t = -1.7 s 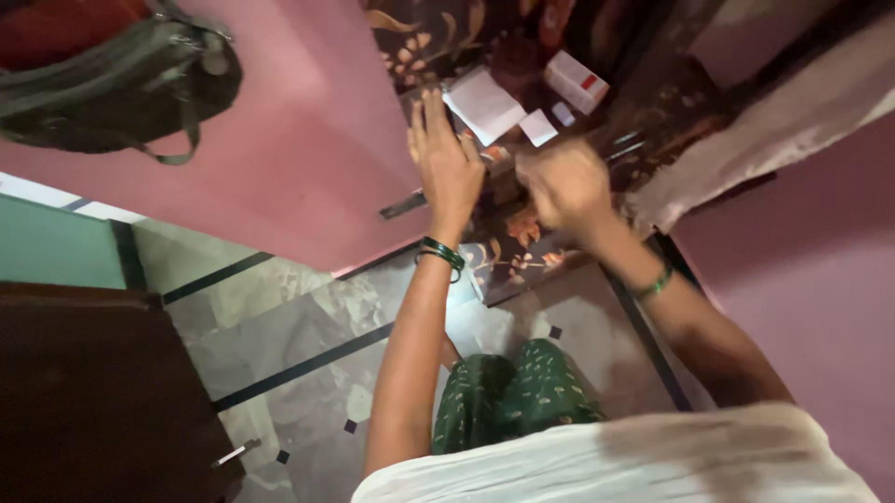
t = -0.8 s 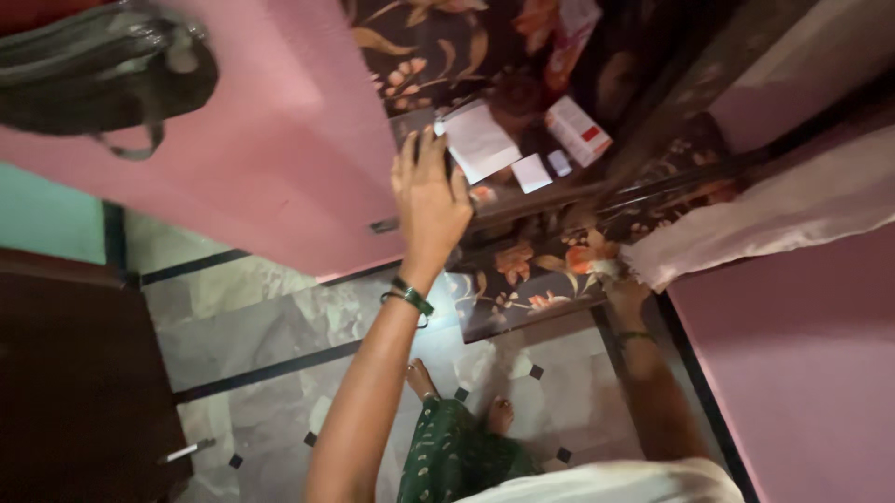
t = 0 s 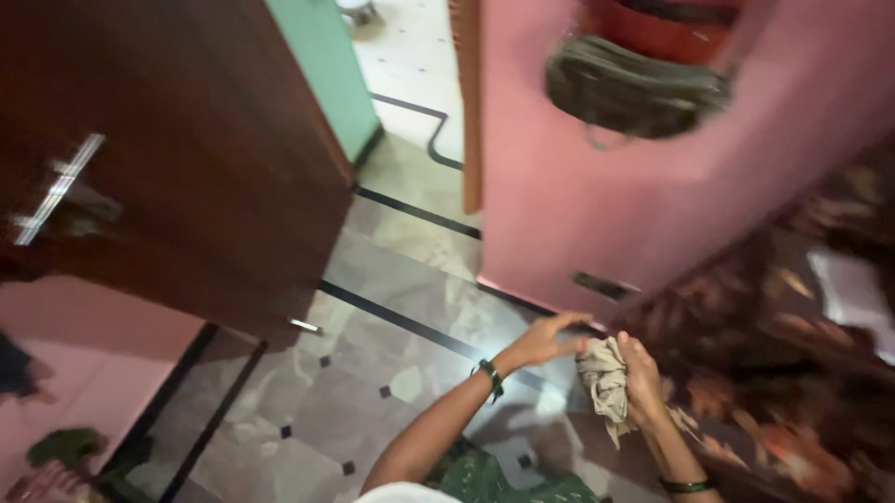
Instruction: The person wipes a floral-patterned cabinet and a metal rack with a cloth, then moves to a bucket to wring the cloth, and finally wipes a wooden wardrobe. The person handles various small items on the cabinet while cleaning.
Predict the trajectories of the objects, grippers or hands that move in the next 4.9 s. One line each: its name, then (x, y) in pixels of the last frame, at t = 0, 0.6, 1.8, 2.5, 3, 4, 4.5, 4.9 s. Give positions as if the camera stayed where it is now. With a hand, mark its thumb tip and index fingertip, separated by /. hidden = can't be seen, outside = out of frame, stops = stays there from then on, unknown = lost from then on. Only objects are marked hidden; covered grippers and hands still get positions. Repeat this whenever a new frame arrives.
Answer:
beige cleaning cloth: (606, 381) (386, 243) (370, 34) outside outside outside outside outside
left hand: (586, 343)/(588, 313) (354, 223)/(356, 217) (375, 47)/(373, 45) outside outside outside outside outside
right hand: (620, 336)/(608, 344) (418, 214)/(419, 221) (369, 20)/(371, 14) outside outside outside outside outside

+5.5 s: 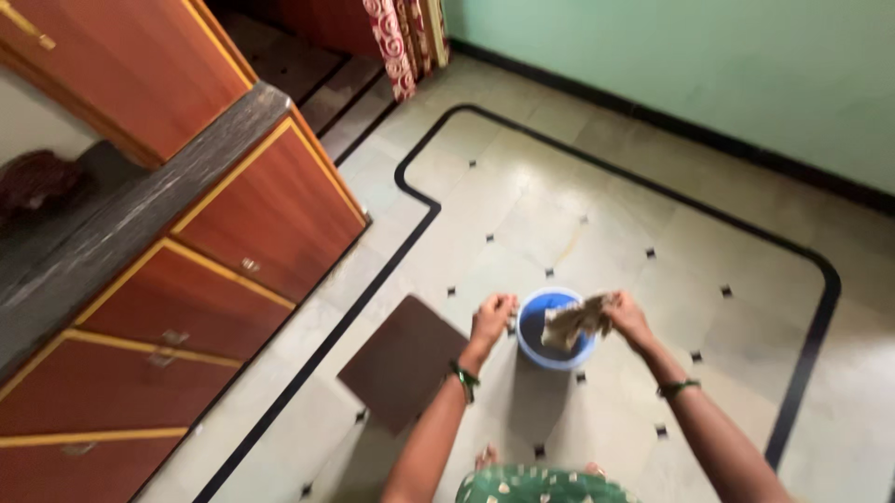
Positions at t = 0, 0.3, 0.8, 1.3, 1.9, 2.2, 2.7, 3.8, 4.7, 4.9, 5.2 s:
beige cleaning cloth: (573, 323) (566, 323) (560, 321) (556, 320) (562, 313) (550, 321) (555, 317) stops
left hand: (511, 303)/(516, 304) (526, 297)/(530, 296) (528, 295)/(531, 293) (547, 317)/(545, 299) (550, 313)/(542, 297) (559, 313)/(556, 298) (548, 296)/(540, 287) (548, 325)/(555, 303) (551, 297)/(547, 302) (533, 298)/(554, 293) (557, 309)/(558, 304)
right hand: (598, 304)/(600, 297) (571, 313)/(577, 305) (536, 339)/(541, 343) (554, 311)/(550, 305) (585, 315)/(575, 300) (562, 315)/(551, 305) (572, 305)/(549, 313) (551, 323)/(548, 325) (546, 330)/(553, 327) (547, 315)/(553, 321) (547, 319)/(550, 324)

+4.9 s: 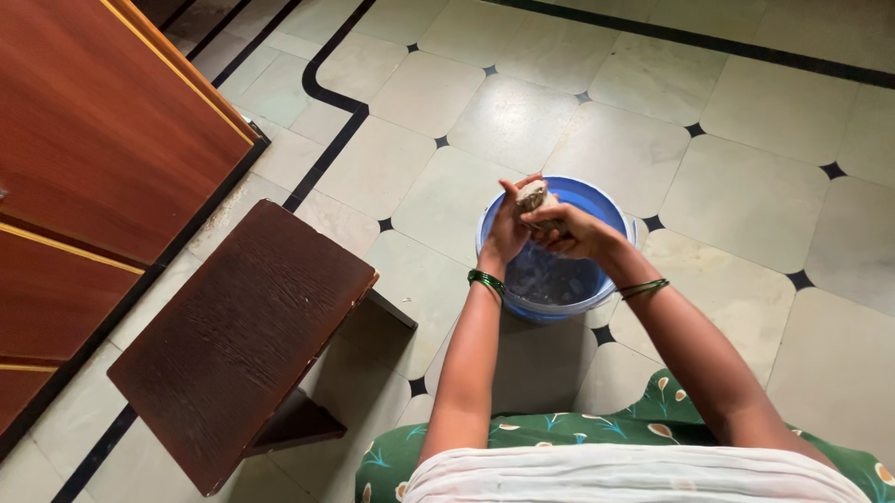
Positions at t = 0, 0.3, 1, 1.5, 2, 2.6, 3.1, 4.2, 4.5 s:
beige cleaning cloth: (537, 204) (540, 207) (535, 212) (535, 203) (539, 221) (542, 218) (539, 227) (562, 205) (572, 186)
left hand: (498, 182)/(541, 175) (547, 194)/(549, 188) (549, 205)/(537, 210) (504, 163)/(544, 170) (550, 187)/(559, 187) (536, 182)/(543, 192) (531, 185)/(539, 203) (550, 169)/(548, 172) (540, 171)/(553, 180)
right hand: (530, 215)/(543, 226) (531, 223)/(538, 232) (533, 235)/(544, 235) (528, 222)/(548, 231) (534, 243)/(552, 243) (530, 246)/(546, 247) (526, 243)/(539, 244) (553, 235)/(572, 213) (556, 214)/(589, 184)

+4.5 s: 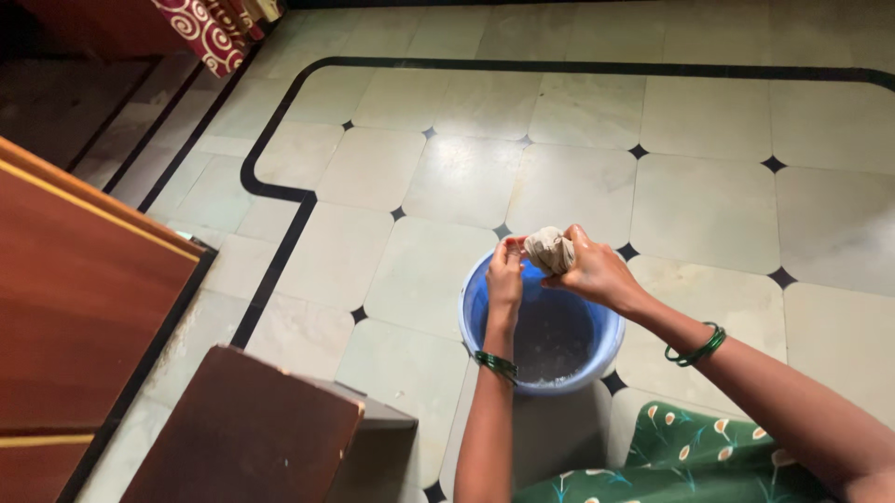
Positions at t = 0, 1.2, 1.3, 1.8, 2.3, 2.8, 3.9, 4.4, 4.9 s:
beige cleaning cloth: (550, 251) outside hidden hidden hidden hidden hidden hidden hidden
left hand: (511, 239)/(526, 242) (327, 1)/outside unknown
right hand: (541, 285)/(566, 244) outside unknown

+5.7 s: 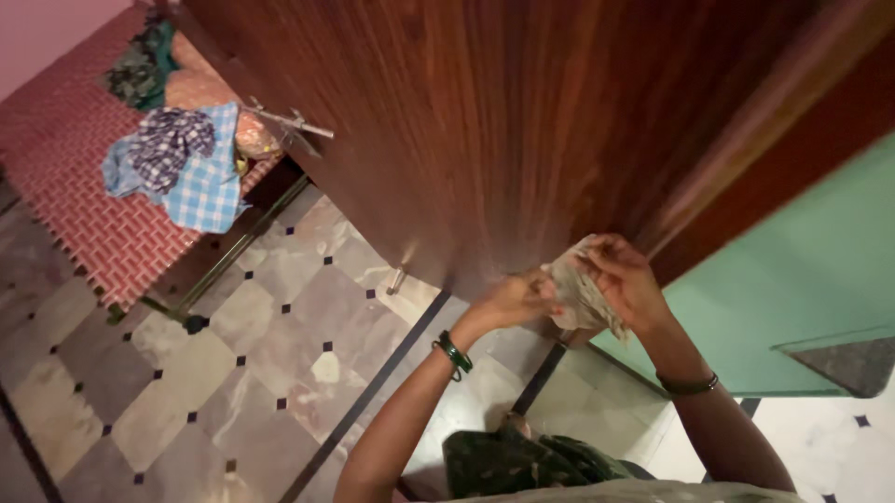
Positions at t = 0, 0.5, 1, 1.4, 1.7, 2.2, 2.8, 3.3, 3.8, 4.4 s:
beige cleaning cloth: (582, 291) (501, 227) (378, 227) (316, 250) (282, 277) (138, 283) (15, 340) outside outside outside
left hand: (557, 311)/(552, 285) (469, 206)/(474, 203) (394, 200)/(406, 188) (312, 238)/(324, 218) (232, 243)/(246, 238) (136, 271)/(154, 241) (27, 309)/(77, 319) outside outside outside
right hand: (597, 254)/(595, 242) (578, 212)/(565, 208) (408, 246)/(437, 240) (387, 283)/(385, 285) (346, 312)/(356, 303) (134, 305)/(149, 301) outside outside outside outside

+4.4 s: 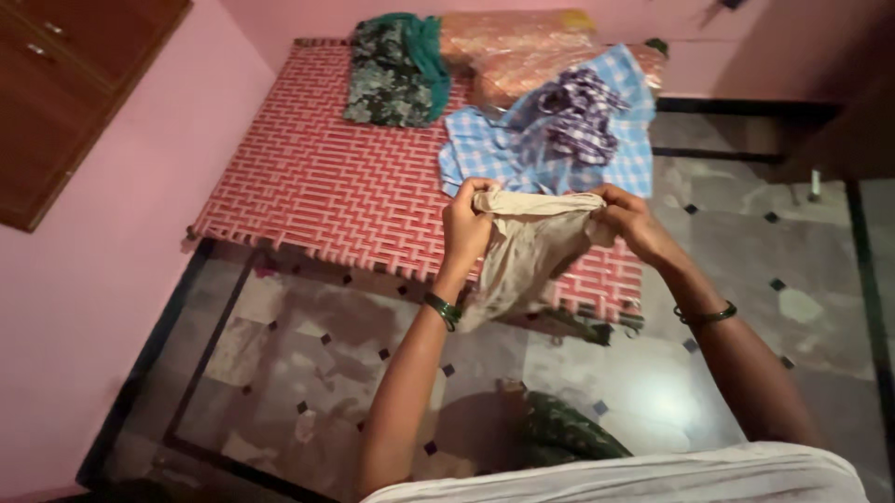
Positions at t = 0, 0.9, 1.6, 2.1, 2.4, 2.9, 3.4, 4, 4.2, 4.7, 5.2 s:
beige cleaning cloth: (529, 247) (283, 155) (129, 113) (65, 104) (50, 127) outside outside outside outside outside (13, 189)
left hand: (490, 210)/(494, 189) (236, 129)/(245, 105) (115, 110)/(111, 100) (46, 95)/(43, 95) (15, 108)/(19, 112) outside outside outside outside outside outside
right hand: (597, 212)/(584, 206) (273, 123)/(275, 118) (120, 73)/(127, 80) (70, 64)/(70, 56) (68, 126)/(95, 126) outside outside outside outside outside outside

